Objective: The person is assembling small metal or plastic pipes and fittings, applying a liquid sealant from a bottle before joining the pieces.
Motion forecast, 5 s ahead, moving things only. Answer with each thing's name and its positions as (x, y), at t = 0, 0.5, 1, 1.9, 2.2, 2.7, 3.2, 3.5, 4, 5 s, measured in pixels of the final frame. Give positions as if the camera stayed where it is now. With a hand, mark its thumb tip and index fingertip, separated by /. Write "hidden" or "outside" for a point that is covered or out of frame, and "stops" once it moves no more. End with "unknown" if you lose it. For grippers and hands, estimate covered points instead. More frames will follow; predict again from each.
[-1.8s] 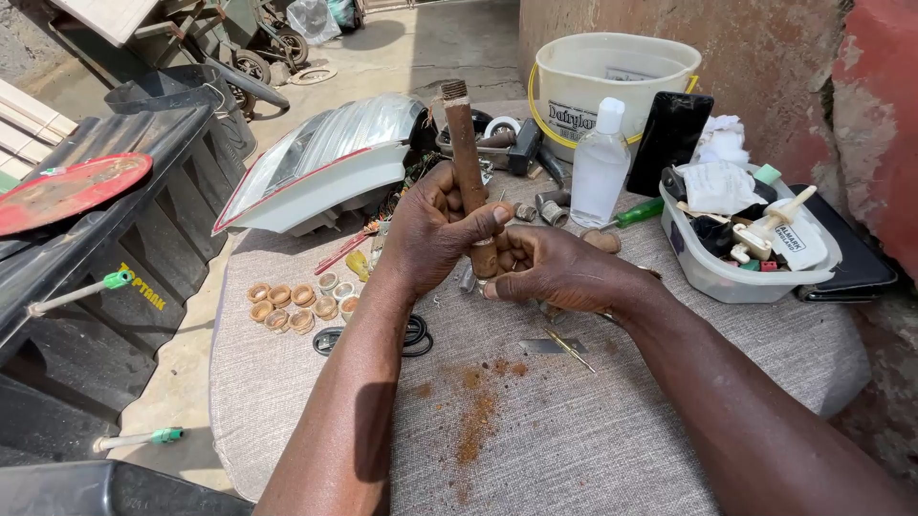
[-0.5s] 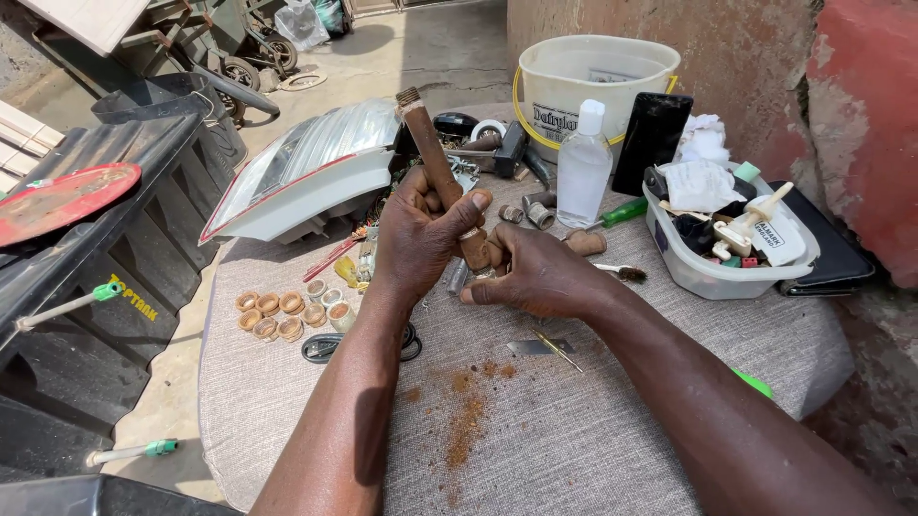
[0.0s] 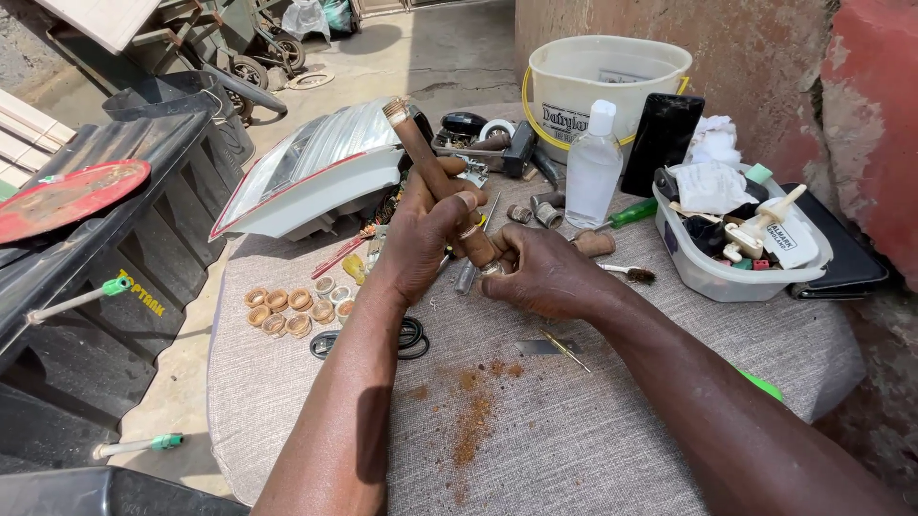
rusty threaded metal pipe: (439, 183) (409, 196) (460, 231) (382, 199) (395, 203) (390, 200) (369, 191) (392, 191) (365, 188) (385, 177)
silver threaded hex fitting: (493, 271) (506, 274) (520, 223) (500, 340) stops
left hand: (473, 193)/(463, 166) (464, 176)/(433, 211) (497, 244)/(475, 258) (376, 160)/(394, 202) (385, 158)/(406, 202) (384, 158)/(403, 201) (355, 153)/(393, 190) (385, 155)/(422, 189) (334, 155)/(379, 177) (388, 152)/(406, 164)
right hand: (480, 283)/(492, 264) (497, 292)/(514, 272) (498, 242)/(519, 225) (486, 356)/(496, 326) (477, 319)/(489, 301) (465, 252)/(450, 226) (477, 271)/(441, 237) (476, 239)/(471, 222) (520, 196)/(534, 193) (602, 160)/(630, 133)

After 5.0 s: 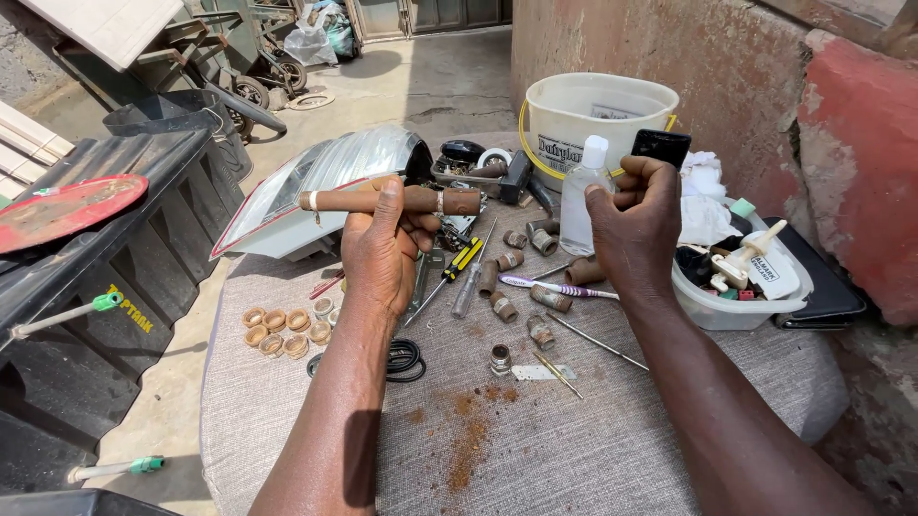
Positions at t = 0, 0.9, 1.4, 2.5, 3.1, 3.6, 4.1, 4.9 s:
rusty threaded metal pipe: (390, 201) (402, 206) (368, 199) (403, 296) (402, 296) (402, 296) (397, 296) (387, 299)
clear plastic bottle with white cap: (585, 199) (594, 182) (517, 262) (525, 408) (504, 410) (496, 419) (457, 424) (465, 452)
left hand: (394, 178)/(411, 189) (410, 197)/(404, 170) (355, 183)/(367, 175) (367, 282)/(396, 287) (374, 282)/(401, 285) (371, 281)/(399, 285) (368, 282)/(395, 285) (354, 290)/(377, 289)
right hand: (598, 190)/(625, 166) (590, 189)/(616, 185) (530, 238)/(526, 248) (543, 319)/(567, 324) (526, 330)/(550, 328) (519, 334)/(547, 331) (486, 321)/(542, 310) (494, 341)/(535, 322)

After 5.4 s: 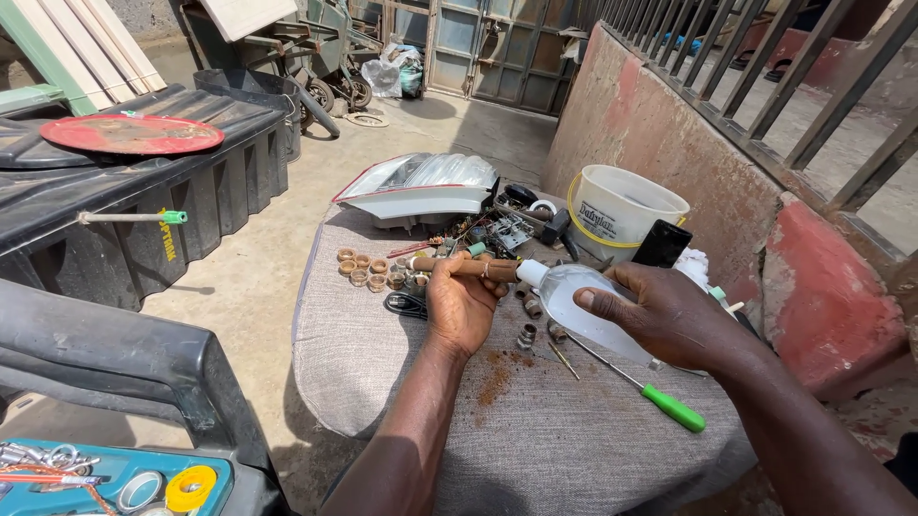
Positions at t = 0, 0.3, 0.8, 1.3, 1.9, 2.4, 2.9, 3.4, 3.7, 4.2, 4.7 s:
rusty threaded metal pipe: (463, 267) (464, 267) (468, 261) (473, 256) (468, 260) (468, 258) (477, 257) (476, 259) (494, 210) stops
clear plastic bottle with white cap: (584, 307) (584, 304) (597, 301) (601, 305) (594, 311) (592, 317) (588, 320) (606, 318) (650, 281) (608, 237) (610, 235)
left hand: (458, 249)/(468, 257) (458, 255)/(468, 253) (468, 261)/(471, 236) (471, 267)/(475, 228) (467, 271)/(472, 233) (468, 272)/(471, 236) (479, 268)/(478, 241) (478, 267)/(475, 245) (497, 217)/(496, 198) stops
right hand: (580, 286)/(596, 295) (581, 284)/(595, 292) (596, 288)/(627, 309) (599, 296)/(629, 314) (594, 301)/(600, 310) (598, 299)/(595, 310) (602, 310)/(578, 296) (626, 313)/(602, 295) (642, 272)/(660, 266) (599, 237)/(627, 193) (606, 230)/(632, 194)

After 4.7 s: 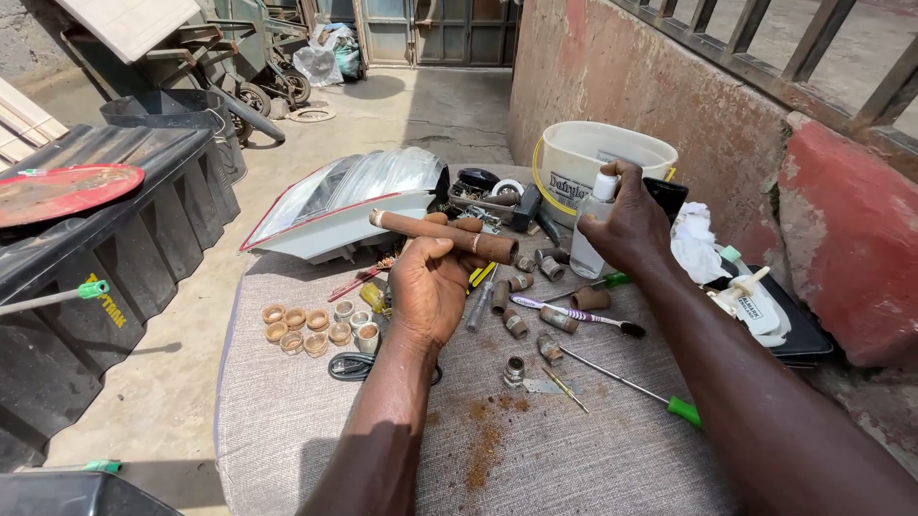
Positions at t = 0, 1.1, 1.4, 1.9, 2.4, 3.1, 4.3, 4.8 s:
rusty threaded metal pipe: (445, 235) (434, 231) (425, 232) stops
silver threaded hex fitting: (514, 371) (523, 334) (534, 223) (525, 238) (504, 250) (499, 246) (500, 257) (502, 256)
clear plastic bottle with white cap: (592, 228) (616, 228) stops
left hand: (448, 244)/(444, 218) (439, 240)/(435, 215) (432, 242)/(424, 217) (422, 239)/(412, 216) (420, 231)/(411, 212) (425, 231)/(409, 213) (430, 235)/(412, 217) (433, 237)/(415, 218)
right hand: (586, 218)/(609, 167) (521, 349)/(520, 327) (532, 238)/(532, 222) (521, 246)/(529, 218) (501, 256)/(509, 231) (509, 243)/(510, 230) (526, 239)/(502, 279) (511, 244)/(506, 267)

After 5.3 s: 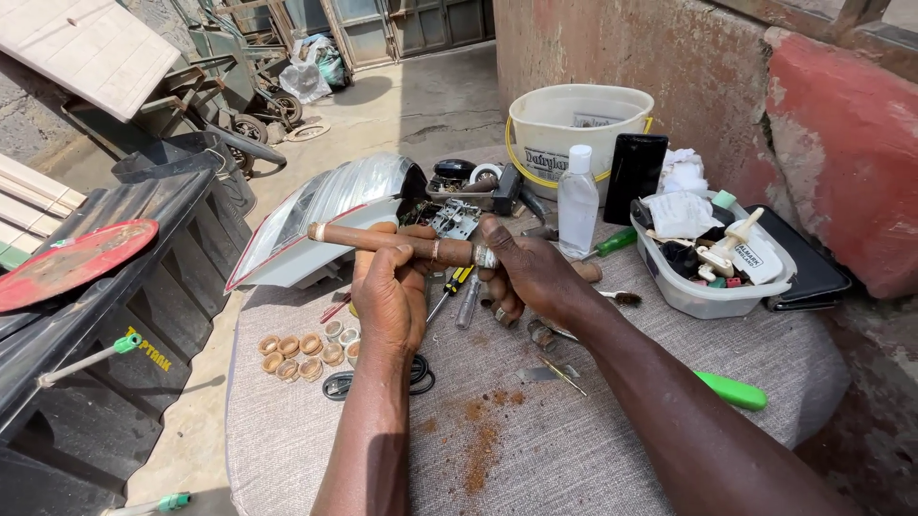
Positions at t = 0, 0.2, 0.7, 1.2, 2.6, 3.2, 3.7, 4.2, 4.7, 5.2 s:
rusty threaded metal pipe: (392, 242) (391, 245) (350, 272) (349, 273) (352, 277) (397, 240) (425, 293) (416, 298) stops
silver threaded hex fitting: (486, 257) (480, 260) (434, 306) (431, 297) (433, 303) (489, 242) (498, 246) (486, 248) (489, 258) (492, 258)
left hand: (409, 247)/(390, 226) (408, 248)/(388, 229) (310, 238)/(356, 258) (307, 240)/(354, 259) (311, 243)/(356, 261) (407, 223)/(415, 234) (485, 261)/(474, 253) (481, 249)/(452, 282) (480, 253)/(461, 281) (480, 257)/(461, 282)
right hand: (491, 223)/(479, 281) (477, 237)/(483, 281) (430, 294)/(430, 346) (436, 285)/(440, 332) (434, 273)/(443, 321) (499, 216)/(479, 265) (506, 207)/(504, 262) (482, 253)/(476, 232) (500, 219)/(489, 230) (480, 245)/(482, 266)

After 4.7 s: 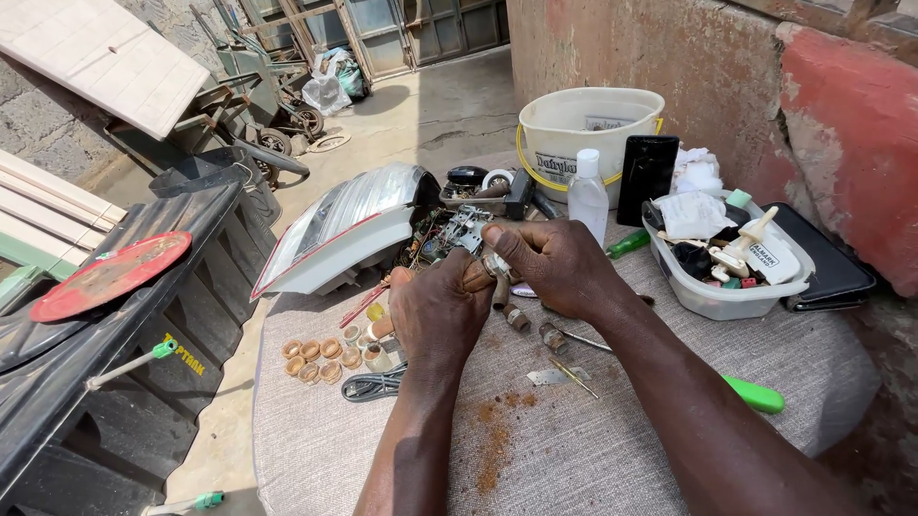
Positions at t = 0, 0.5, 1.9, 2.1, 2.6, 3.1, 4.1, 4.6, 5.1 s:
silver threaded hex fitting: (495, 262) (496, 262) (501, 265) (502, 267) (503, 267) (504, 272) (517, 272) (511, 272) (507, 271)
right hand: (504, 224)/(494, 234) (484, 250)/(487, 270) (489, 267)/(494, 264) (494, 236)/(510, 283) (486, 239)/(502, 291) (498, 257)/(510, 271) (508, 280)/(510, 261) (509, 247)/(518, 281) (505, 271)/(505, 264)

